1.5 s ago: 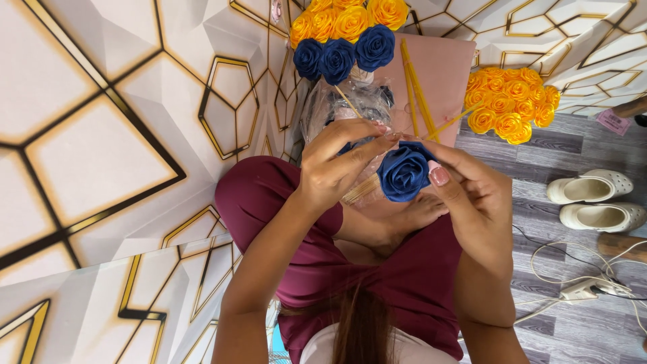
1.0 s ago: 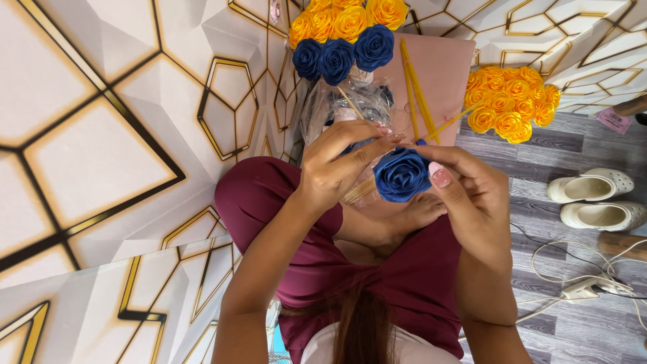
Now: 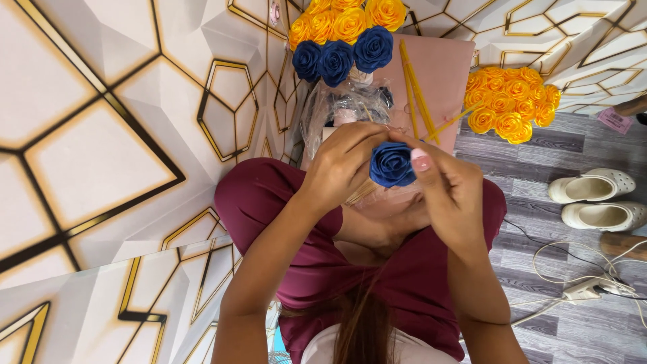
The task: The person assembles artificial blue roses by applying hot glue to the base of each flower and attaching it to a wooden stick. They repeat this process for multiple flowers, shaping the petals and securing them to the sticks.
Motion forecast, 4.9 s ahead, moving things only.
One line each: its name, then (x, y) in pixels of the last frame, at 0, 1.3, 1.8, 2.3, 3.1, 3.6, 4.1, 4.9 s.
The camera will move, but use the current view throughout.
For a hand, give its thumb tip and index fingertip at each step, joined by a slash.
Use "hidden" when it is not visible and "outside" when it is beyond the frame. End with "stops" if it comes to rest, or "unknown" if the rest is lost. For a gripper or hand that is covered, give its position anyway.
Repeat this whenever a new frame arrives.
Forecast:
blue ribbon rose on a stick: (392, 165) (399, 147) (380, 161) (356, 161) (319, 161) (294, 149) (348, 153) (309, 149)
blue ribbon petal: hidden hidden hidden hidden hidden (350, 135) (395, 135) (370, 124)
left hand: (382, 148)/(388, 137) (384, 151)/(384, 149) (381, 157)/(395, 134) (404, 174)/(396, 154) (362, 123)/(359, 126) (343, 107)/(340, 110) (388, 145)/(359, 155) (370, 139)/(348, 141)
right hand: (412, 151)/(391, 134) (375, 155)/(385, 152) (393, 212)/(396, 166) (319, 190)/(317, 159) (344, 144)/(345, 139) (357, 139)/(359, 131) (405, 146)/(415, 145) (420, 157)/(439, 145)

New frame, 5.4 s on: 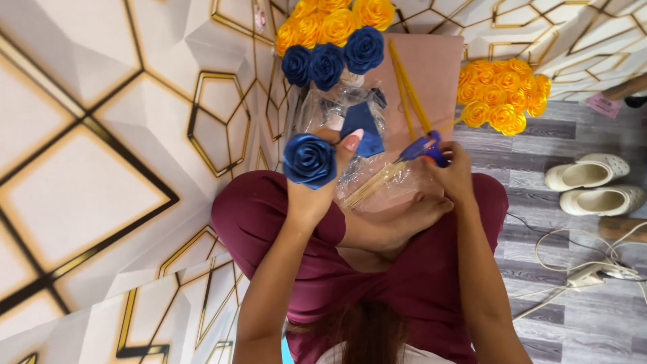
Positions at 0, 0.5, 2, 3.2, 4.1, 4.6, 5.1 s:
blue ribbon rose on a stick: (309, 160) (334, 169) (336, 169) (338, 179) (354, 198) (357, 200) (347, 190)
blue ribbon petal: (362, 129) (371, 139) (372, 144) (377, 153) (392, 166) (395, 169) (392, 147)
blue hot glue gun: (425, 148) (501, 123) (466, 143) (477, 135) (490, 129) (492, 129) (446, 114)
left hand: (360, 140)/(347, 147) (371, 146)/(335, 177) (372, 147)/(345, 177) (378, 157)/(354, 177) (389, 180)/(383, 180) (395, 180)/(382, 185) (392, 175)/(378, 183)
right hand: (423, 158)/(440, 146) (490, 135)/(506, 136) (461, 156)/(502, 133) (470, 146)/(514, 124) (482, 135)/(526, 118) (482, 138)/(520, 125) (445, 130)/(465, 114)

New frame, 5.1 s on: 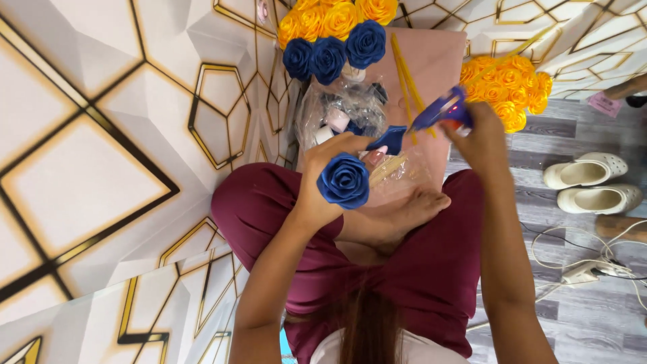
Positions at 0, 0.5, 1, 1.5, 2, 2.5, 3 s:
blue ribbon rose on a stick: (344, 181) (340, 170) (366, 178) (370, 176) (366, 173) (374, 183) (328, 169)
blue ribbon petal: (389, 140) (377, 128) (399, 155) (394, 158) (390, 161) (388, 162) (404, 155)
blue hot glue gun: (445, 109) (418, 145) (420, 159) stops
left hand: (388, 166)/(375, 174) (388, 162)/(380, 166) (394, 172)/(379, 179) (381, 172)/(361, 184) (383, 171)/(379, 170) (378, 177)/(381, 171) (359, 151)/(365, 143)
right hand: (444, 125)/(464, 109) (416, 156)/(434, 141) (439, 138)/(417, 123) (393, 166)/(397, 166) (402, 163)/(403, 161) (399, 174)/(402, 166) (430, 152)/(418, 140)

